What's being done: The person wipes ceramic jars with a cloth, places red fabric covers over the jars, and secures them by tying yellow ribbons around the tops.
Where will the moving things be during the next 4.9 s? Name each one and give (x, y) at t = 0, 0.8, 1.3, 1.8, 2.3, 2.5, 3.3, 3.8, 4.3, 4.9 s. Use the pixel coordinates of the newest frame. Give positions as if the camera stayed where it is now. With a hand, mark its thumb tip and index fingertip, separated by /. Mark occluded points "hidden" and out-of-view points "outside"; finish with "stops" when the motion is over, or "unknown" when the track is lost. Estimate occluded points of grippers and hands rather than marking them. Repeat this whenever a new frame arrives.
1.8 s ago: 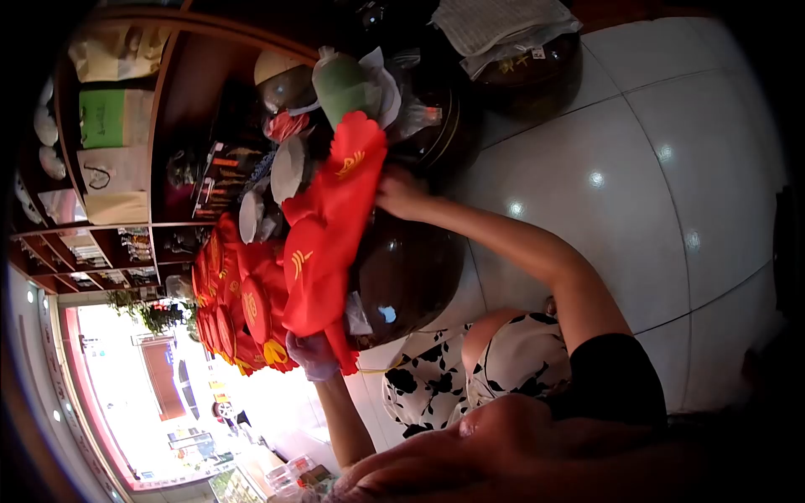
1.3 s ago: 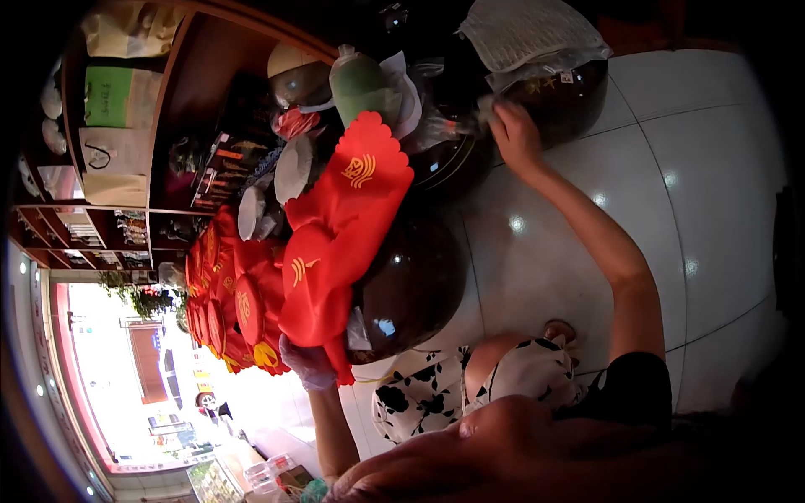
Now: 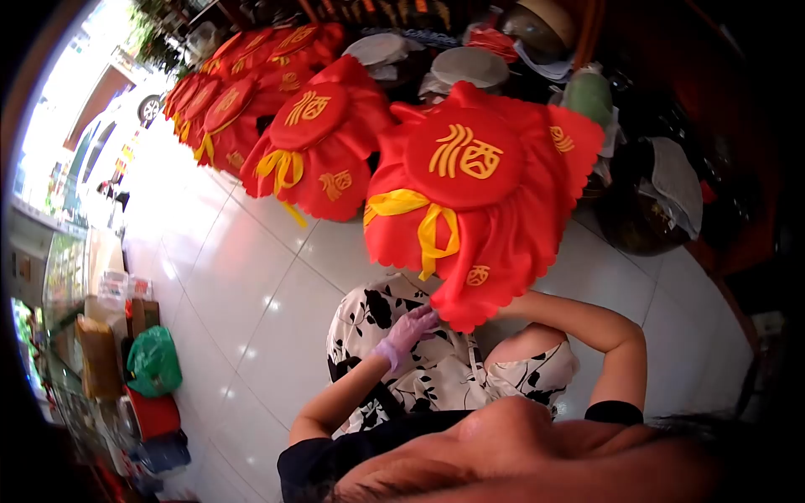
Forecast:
gray wiping cloth: hidden (393, 253) (348, 184) (356, 220) (471, 286) (428, 281) (508, 214) (397, 241) (294, 267) (225, 254)
red jar cover with yellow ribbon: (472, 189) (458, 157) (454, 161) (448, 155) (443, 154) (444, 165) (461, 174) (490, 192) stops
left hand: (433, 315)/(438, 311) (421, 276)/(411, 252) (369, 180)/(368, 164) (395, 228)/(387, 207) (443, 281)/(457, 271) (405, 267)/(417, 262) (534, 251)/(549, 230) (464, 284)/(474, 271) (310, 263)/(313, 243) (229, 280)/(229, 255)
right hand: (481, 307)/(467, 293) (443, 139)/(442, 139) (453, 140)/(446, 145) (455, 139)/(452, 143) (454, 139)/(449, 142) (446, 147)/(449, 143) (523, 144)/(514, 126) (591, 233)/(597, 219) (381, 248)/(371, 229) (243, 221)/(252, 223)

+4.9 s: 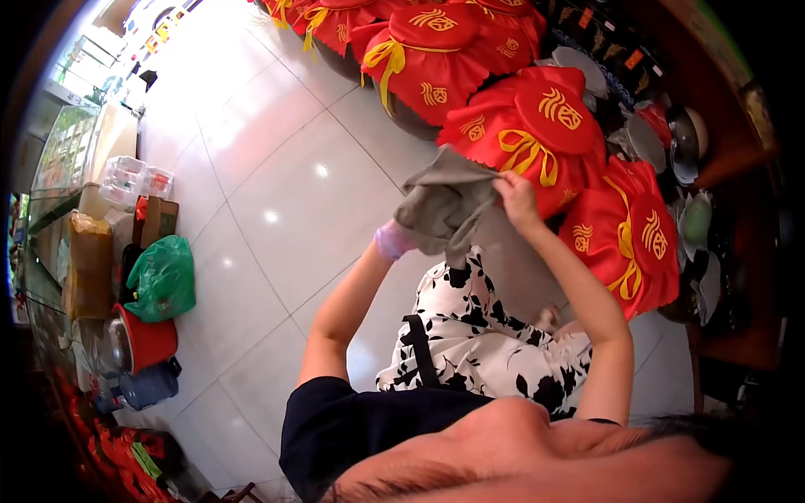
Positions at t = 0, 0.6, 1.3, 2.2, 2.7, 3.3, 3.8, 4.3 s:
gray wiping cloth: (447, 204) (407, 204) (492, 111) (450, 163) (540, 232) (505, 181) (558, 204) hidden
red jar cover with yellow ribbon: (535, 132) (535, 119) (549, 124) (555, 130) (552, 147) (535, 129) (548, 127) (574, 126)
left hand: (453, 236)/(457, 209) (436, 202)/(429, 190) (491, 104)/(494, 98) (480, 149)/(473, 138) (568, 242)/(568, 229) (535, 197)/(541, 183) (582, 206)/(594, 191) (601, 181)/(607, 168)
right hand: (492, 184)/(492, 187) (512, 139)/(509, 135) (550, 131)/(553, 119) (550, 133)/(552, 120) (561, 148)/(576, 123) (583, 181)/(586, 178) (592, 148)/(599, 142) (592, 164)/(597, 160)

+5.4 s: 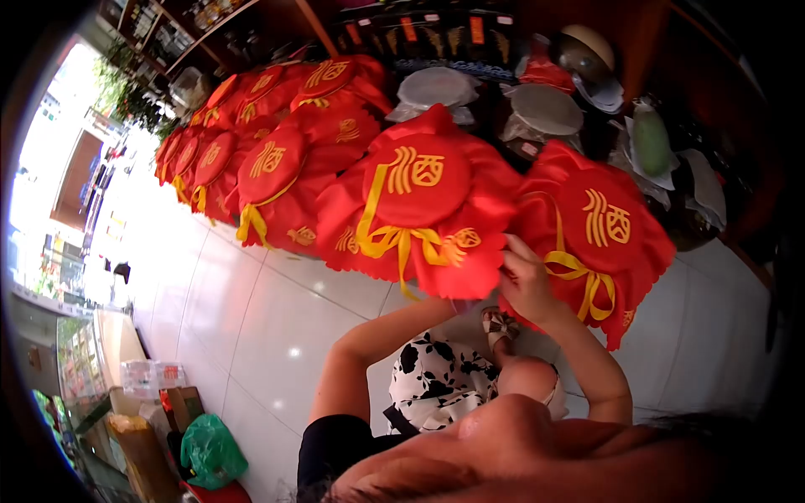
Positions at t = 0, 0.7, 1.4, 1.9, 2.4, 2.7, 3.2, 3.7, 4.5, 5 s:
gray wiping cloth: hidden (387, 297) (399, 294) (369, 320) (292, 384) (264, 387) (265, 256) (199, 227) (572, 107) (497, 109)
red jar cover with yellow ribbon: (415, 201) (402, 216) (409, 211) (426, 196) stops
red jar cover with yellow ribbon: (283, 182) (283, 182) (283, 182) (283, 182) (283, 182) (279, 177) (291, 169) (293, 166) (300, 172) (300, 172)
left hand: (491, 270)/(494, 255) (393, 301)/(397, 296) (351, 278)/(361, 264) (330, 324)/(337, 311) (291, 379)/(285, 374) (271, 382)/(264, 383) (275, 260)/(269, 259) (202, 217)/(205, 214) (322, 156)/(321, 134) (319, 154)/(321, 137)
right hand: (493, 274)/(488, 257) (496, 276)/(496, 262) (381, 253)/(372, 236) (406, 227)/(397, 197) (310, 292)/(293, 282) (263, 245)/(256, 239) (270, 187)/(256, 180) (265, 199)/(243, 175) (560, 98)/(571, 102) (500, 126)/(503, 118)

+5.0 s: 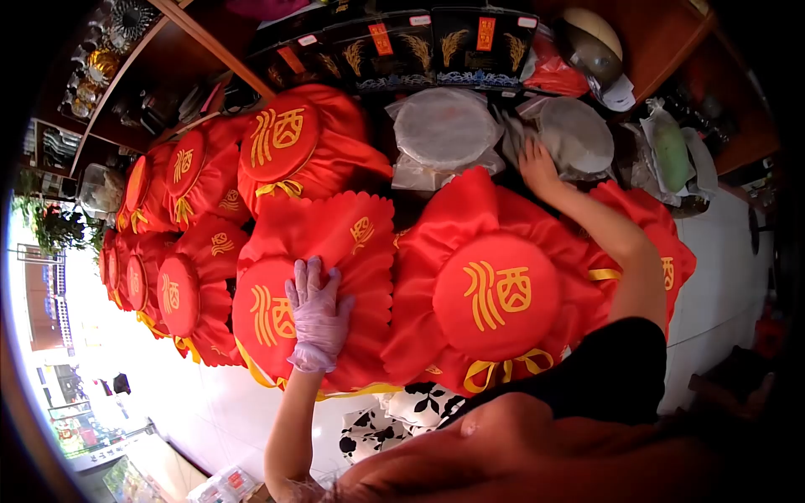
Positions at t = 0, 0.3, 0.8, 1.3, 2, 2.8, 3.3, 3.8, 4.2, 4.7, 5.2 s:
gray wiping cloth: (518, 138) (577, 152) (623, 147) (575, 194) (523, 149) (546, 90) (564, 138) (578, 197) (548, 170) (509, 140) hidden
right hand: (527, 162)/(527, 150) (603, 137)/(605, 138) (612, 160)/(613, 158) (549, 201)/(551, 201) (540, 151)/(524, 139) (564, 86)/(567, 84) (607, 119)/(600, 109) (587, 185)/(587, 185) (540, 183)/(531, 185) (504, 136)/(506, 137) (396, 205)/(396, 202)

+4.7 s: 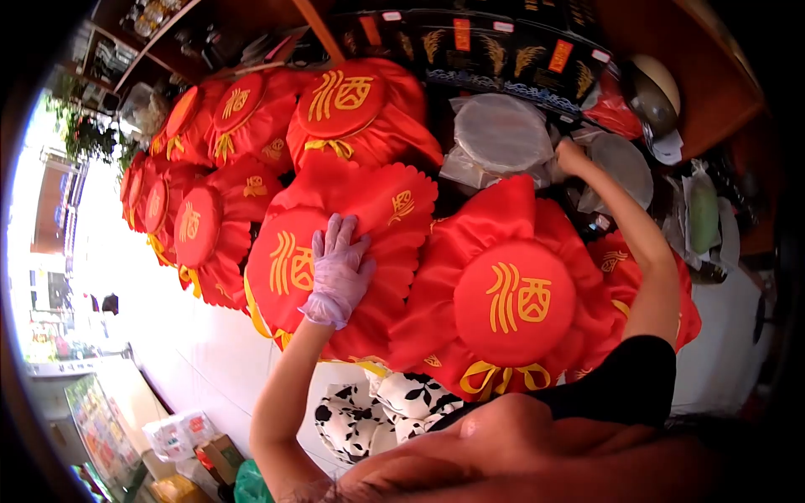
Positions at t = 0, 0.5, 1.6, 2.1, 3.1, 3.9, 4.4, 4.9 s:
gray wiping cloth: (558, 161) hidden (434, 139) (523, 96) (237, 342) (274, 410) (323, 351) (264, 332)
red jar cover with yellow ribbon: (324, 258) (324, 258) (324, 258) (324, 258) (324, 258) (324, 258) (297, 241) (307, 230)
left hand: (368, 263)/(365, 239) (366, 263)/(365, 240) (368, 261)/(366, 238) (370, 262)/(366, 239) (268, 408)/(269, 399) (259, 406)/(260, 397) (337, 353)/(328, 345) (271, 331)/(266, 323)
right hand: (555, 156)/(556, 157) (439, 193)/(439, 190) (437, 130)/(436, 130) (545, 110)/(544, 107) (222, 326)/(210, 296) (318, 400)/(297, 396) (276, 352)/(255, 346) (285, 331)/(271, 322)

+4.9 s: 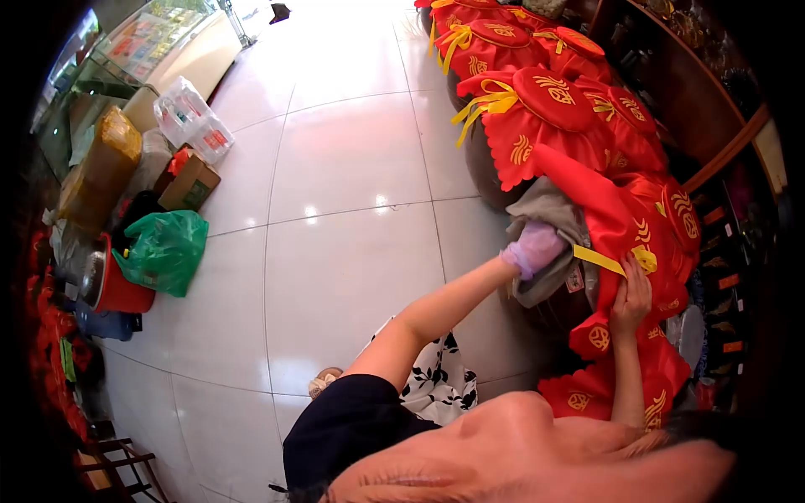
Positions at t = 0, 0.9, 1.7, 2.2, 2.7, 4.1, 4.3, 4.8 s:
gray wiping cloth: (548, 233) (537, 255) (506, 288) (543, 219) (515, 301) hidden hidden (514, 315)
red jar cover with yellow ribbon: (616, 239) (623, 239) (623, 236) (631, 253) (619, 323) (636, 288) (641, 298) (646, 328)
left hand: (561, 244)/(564, 234) (564, 268)/(568, 254) (523, 264)/(538, 256) (553, 218)/(554, 209) (536, 319)/(541, 308) (632, 356)/(643, 348) (606, 372)/(617, 367) (495, 336)/(505, 338)
right hand: (627, 279)/(626, 260) (625, 278)/(622, 259) (626, 276)/(623, 258) (631, 278)/(629, 260) (645, 294)/(649, 277) (661, 373)/(671, 347) (649, 392)/(665, 365) (523, 399)/(512, 392)

